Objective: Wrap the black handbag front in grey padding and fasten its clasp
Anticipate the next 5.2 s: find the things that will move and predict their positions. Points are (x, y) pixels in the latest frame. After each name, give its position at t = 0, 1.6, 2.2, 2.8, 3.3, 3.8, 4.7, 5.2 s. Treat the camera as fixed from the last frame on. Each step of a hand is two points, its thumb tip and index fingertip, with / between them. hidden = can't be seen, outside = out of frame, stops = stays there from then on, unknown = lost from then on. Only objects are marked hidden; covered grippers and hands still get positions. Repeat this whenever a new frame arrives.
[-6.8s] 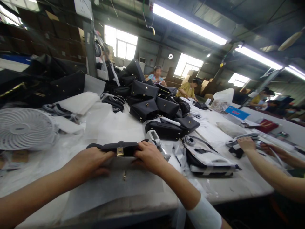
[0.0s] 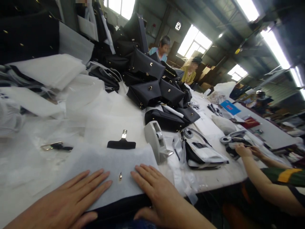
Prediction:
black handbag with gold clasp: (119, 188) (115, 176) (118, 172) (119, 167) (119, 171) (118, 174) (116, 179) (118, 171)
grey padding sheet: (114, 175) (110, 168) (113, 168) (115, 167) (114, 170) (114, 172) (113, 178) (114, 171)
right hand: (133, 228)/(130, 175) (113, 180)/(120, 156) (113, 179)/(127, 150) (110, 181)/(128, 152) (111, 182)/(127, 150) (110, 181)/(126, 155) (120, 170)/(127, 155) (121, 172)/(130, 161)

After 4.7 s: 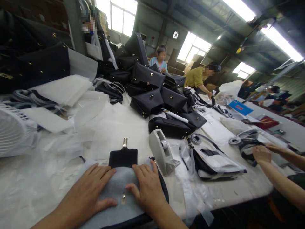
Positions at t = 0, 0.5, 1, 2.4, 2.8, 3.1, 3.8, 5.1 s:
black handbag with gold clasp: (122, 194) (123, 184) (124, 185) (123, 192) (121, 199) (121, 203) (120, 199) (118, 205)
grey padding sheet: (118, 192) (119, 185) (121, 187) (117, 195) (116, 200) (115, 203) (116, 198) (111, 208)
left hand: (116, 200)/(117, 172) (112, 207)/(115, 176) unknown
right hand: (126, 184)/(132, 167) (126, 186)/(135, 174) (129, 180)/(136, 174) (124, 225)/(128, 174) outside/(128, 178) (124, 226)/(127, 182) (132, 167)/(130, 160) (118, 218)/(118, 196)

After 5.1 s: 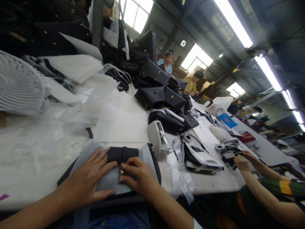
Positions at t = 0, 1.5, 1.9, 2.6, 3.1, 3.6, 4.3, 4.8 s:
left hand: (111, 188)/(117, 164) (122, 168)/(126, 171) (123, 163)/(124, 168) (121, 164)/(120, 166) (124, 164)/(125, 168) (123, 166)/(120, 169) (121, 166)/(119, 169) (126, 165)/(119, 168)
right hand: (118, 182)/(119, 165) (114, 185)/(123, 154) (115, 185)/(126, 151) (115, 185)/(128, 149) (114, 185)/(127, 149) (114, 184)/(128, 149) (114, 184)/(126, 149) (116, 185)/(124, 151)

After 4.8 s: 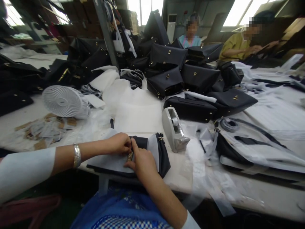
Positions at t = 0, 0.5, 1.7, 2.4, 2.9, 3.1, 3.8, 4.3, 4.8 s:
left hand: (134, 152)/(127, 152) (133, 151)/(128, 153) (134, 151)/(129, 152) (129, 153)/(129, 156) (127, 149)/(129, 152) (130, 154)/(128, 156) (132, 149)/(130, 151) (130, 154)/(127, 157) (131, 154)/(128, 159)

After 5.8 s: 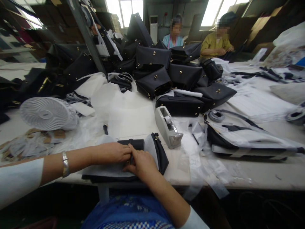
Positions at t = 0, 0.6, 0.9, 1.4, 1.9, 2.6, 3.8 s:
grey padding sheet: (117, 168) (118, 164) (116, 161) (114, 158) stops
left hand: (125, 158)/(126, 162) (124, 161)/(126, 152) (120, 168)/(127, 162) (116, 167)/(128, 162) (116, 167)/(127, 162) (114, 166)/(127, 162) (115, 164)/(127, 162)
right hand: (123, 171)/(129, 144) (122, 169)/(129, 145) (126, 169)/(128, 145) (131, 164)/(125, 158) (134, 165)/(128, 159) (133, 165)/(126, 158) (130, 161)/(134, 159)

